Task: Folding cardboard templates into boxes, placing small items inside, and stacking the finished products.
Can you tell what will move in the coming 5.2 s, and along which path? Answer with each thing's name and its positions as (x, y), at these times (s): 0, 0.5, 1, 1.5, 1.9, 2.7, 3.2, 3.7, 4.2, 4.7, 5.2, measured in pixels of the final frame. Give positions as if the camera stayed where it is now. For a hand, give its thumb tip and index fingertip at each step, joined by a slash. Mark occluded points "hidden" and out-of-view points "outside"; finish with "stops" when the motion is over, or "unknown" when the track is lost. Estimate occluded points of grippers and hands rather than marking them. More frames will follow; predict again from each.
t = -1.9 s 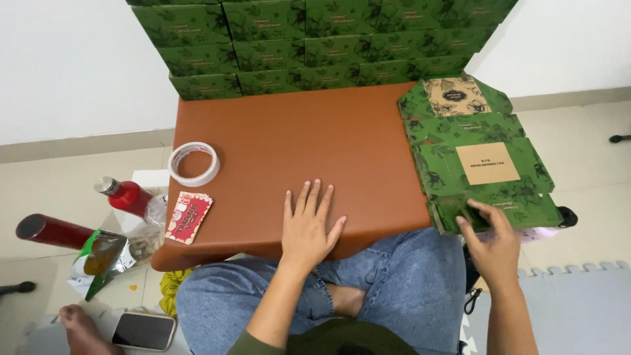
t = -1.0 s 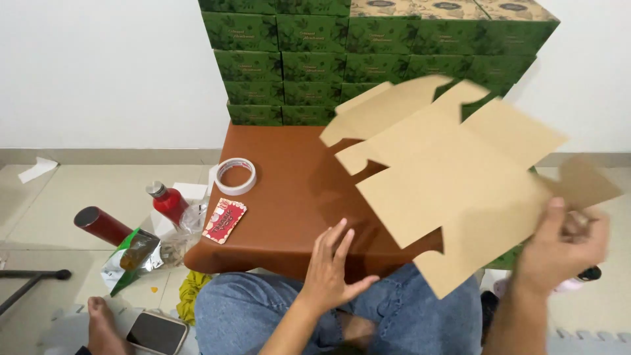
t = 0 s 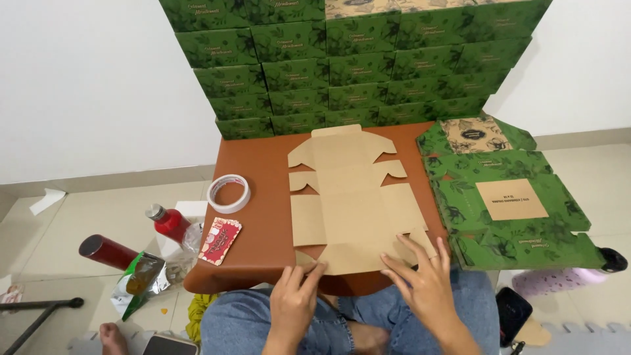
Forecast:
green and brown cardboard box template: (353, 202) (353, 189) (351, 190) (348, 187) (344, 188) (342, 197) (350, 235) (343, 206) (342, 202) (339, 208) (338, 210)
left hand: (316, 277)/(322, 262) (313, 233)/(305, 230) (315, 226)/(307, 209) (302, 223)/(300, 210) (301, 222)/(298, 212) (309, 233)/(298, 227) (285, 289)/(299, 269) (296, 226)/(281, 226) (292, 221)/(277, 219) (294, 224)/(280, 221) (284, 191)/(278, 178)
right hand: (385, 274)/(383, 257) (394, 226)/(402, 224) (393, 218)/(397, 186) (318, 236)/(322, 214) (362, 226)/(368, 206) (374, 243)/(388, 209) (441, 290)/(416, 262) (395, 219)/(406, 194) (302, 225)/(296, 204) (388, 206)/(387, 188) (379, 233)/(381, 221)

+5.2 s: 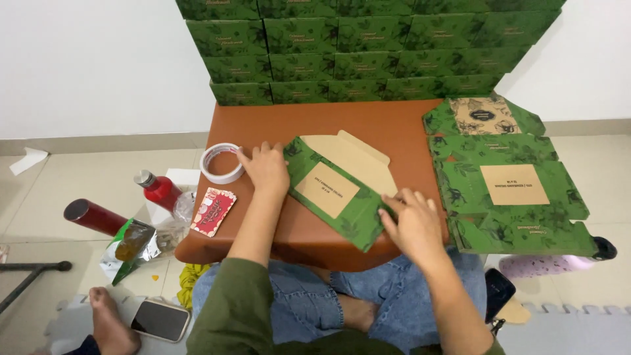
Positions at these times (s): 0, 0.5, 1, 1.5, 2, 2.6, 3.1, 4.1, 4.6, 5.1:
green and brown cardboard box template: (340, 187) (343, 194) (334, 192) (333, 191) (340, 190) (343, 192) (322, 197) (324, 197) (338, 172) (345, 156)
left hand: (284, 165)/(278, 151) (317, 156)/(306, 118) (346, 204)/(336, 177) (344, 201)/(335, 176) (370, 220)/(361, 202) (310, 215)/(302, 185) (304, 216)/(319, 191) (308, 217)/(308, 182) (337, 231)/(339, 205) (329, 203)/(325, 173)
right hand: (382, 214)/(385, 201) (352, 242)/(368, 218) (357, 200)/(371, 176) (360, 210)/(373, 187) (384, 210)/(390, 196) (414, 180)/(422, 162) (340, 224)/(336, 203) (343, 249)/(353, 214) (400, 146)/(397, 135) (387, 188)/(385, 164)

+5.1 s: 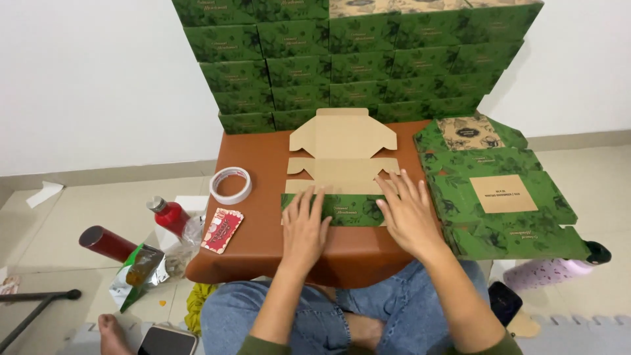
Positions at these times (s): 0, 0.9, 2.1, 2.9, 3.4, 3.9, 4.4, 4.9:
green and brown cardboard box template: (341, 174) (347, 186) (344, 185) (342, 187) (334, 187) stops
left hand: (328, 218)/(323, 190) (323, 249)/(332, 238) (355, 261)/(334, 231) (360, 233)/(342, 209) (359, 231)/(344, 205) stops
right hand: (381, 201)/(378, 179) (407, 249)/(399, 238) (367, 255)/(366, 234) (373, 243)/(389, 230) (375, 237)/(368, 216) (374, 238)/(369, 217) (362, 196)/(356, 183) (362, 192)/(358, 175)

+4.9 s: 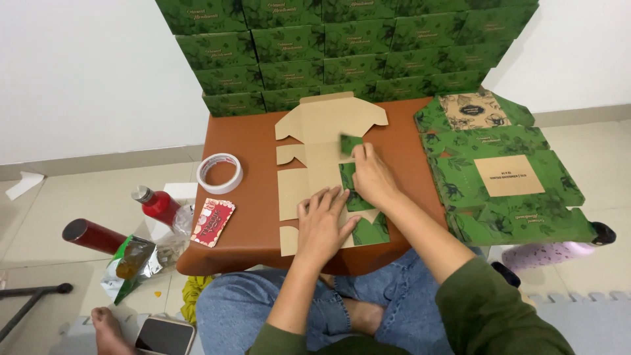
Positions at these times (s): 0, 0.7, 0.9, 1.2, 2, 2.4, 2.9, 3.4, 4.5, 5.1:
green and brown cardboard box template: (330, 173) (330, 172) (330, 173) (326, 172) (328, 172) (330, 173) (334, 171) (343, 169) stops
left hand: (360, 217)/(348, 192) (361, 217)/(348, 193) (358, 218)/(347, 193) (354, 218)/(343, 194) (356, 276)/(333, 235) (340, 244)/(328, 208) (340, 257)/(315, 229) (347, 241)/(329, 210) (328, 187)/(315, 160) (326, 166)/(316, 148)
right hand: (361, 176)/(357, 158) (346, 153)/(346, 139) (342, 171)/(349, 152) (364, 232)/(357, 208) (363, 233)/(360, 205) (352, 237)/(362, 207) (349, 238)/(364, 205) (349, 241)/(356, 202) (349, 237)/(343, 213) (348, 236)/(341, 213)

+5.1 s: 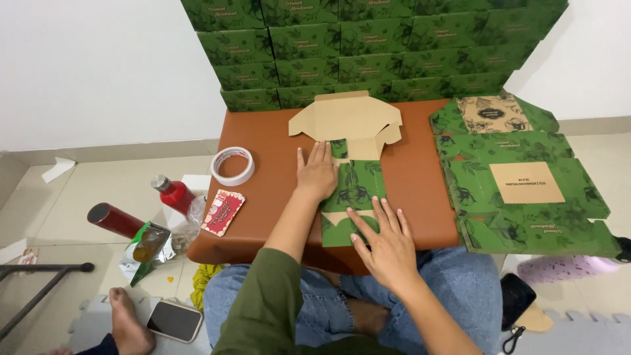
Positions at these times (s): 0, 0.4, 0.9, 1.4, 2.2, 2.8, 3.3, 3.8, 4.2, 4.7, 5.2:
green and brown cardboard box template: (350, 168) (349, 176) (351, 178) (350, 179) (351, 178) (350, 182) (365, 177) (356, 181) (351, 187) (343, 183) (336, 180)
left hand: (336, 164)/(327, 146) (334, 158)/(325, 148) (326, 159)/(311, 150) (326, 159)/(316, 145) (325, 162)/(323, 142) (320, 136)/(324, 124) (310, 146)/(304, 134) (288, 186)/(270, 183) (338, 210)/(338, 172) (363, 207)/(371, 205) (364, 211)/(375, 206)
right hand: (352, 235)/(347, 211) (353, 247)/(349, 219) (389, 157)/(402, 154) (367, 155)/(369, 137) (360, 133)/(357, 118) (358, 134)/(356, 120) (402, 111)/(396, 109) (436, 253)/(440, 219) (434, 230)/(425, 221) (403, 212)/(399, 210) (401, 208)/(397, 209)

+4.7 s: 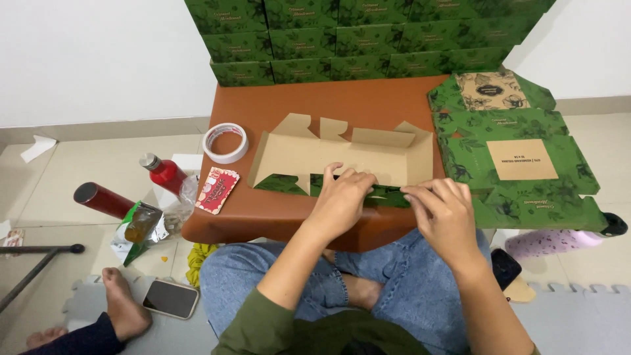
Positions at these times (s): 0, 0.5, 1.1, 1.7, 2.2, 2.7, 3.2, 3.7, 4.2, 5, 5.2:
green and brown cardboard box template: (347, 165) (341, 162) (377, 161) (354, 161) (353, 155) (353, 157) (351, 153) (354, 150) (353, 152) (357, 148) (355, 142)
left hand: (367, 189)/(375, 188) (369, 193)/(380, 189) (318, 194)/(334, 176) (331, 236)/(327, 235) (328, 216)/(325, 215) (327, 219)/(324, 219) (327, 208)/(326, 209) (333, 200)/(327, 197) (335, 196)/(330, 198) stops
right hand: (408, 195)/(404, 192) (406, 190)/(402, 192) (450, 227)/(442, 215) (364, 215)/(362, 211) (352, 204)/(355, 204) (352, 197)/(357, 200) (353, 198)/(347, 200) (406, 177)/(405, 156) (387, 180)/(376, 180) (374, 177)/(357, 182) (368, 180)/(357, 189)

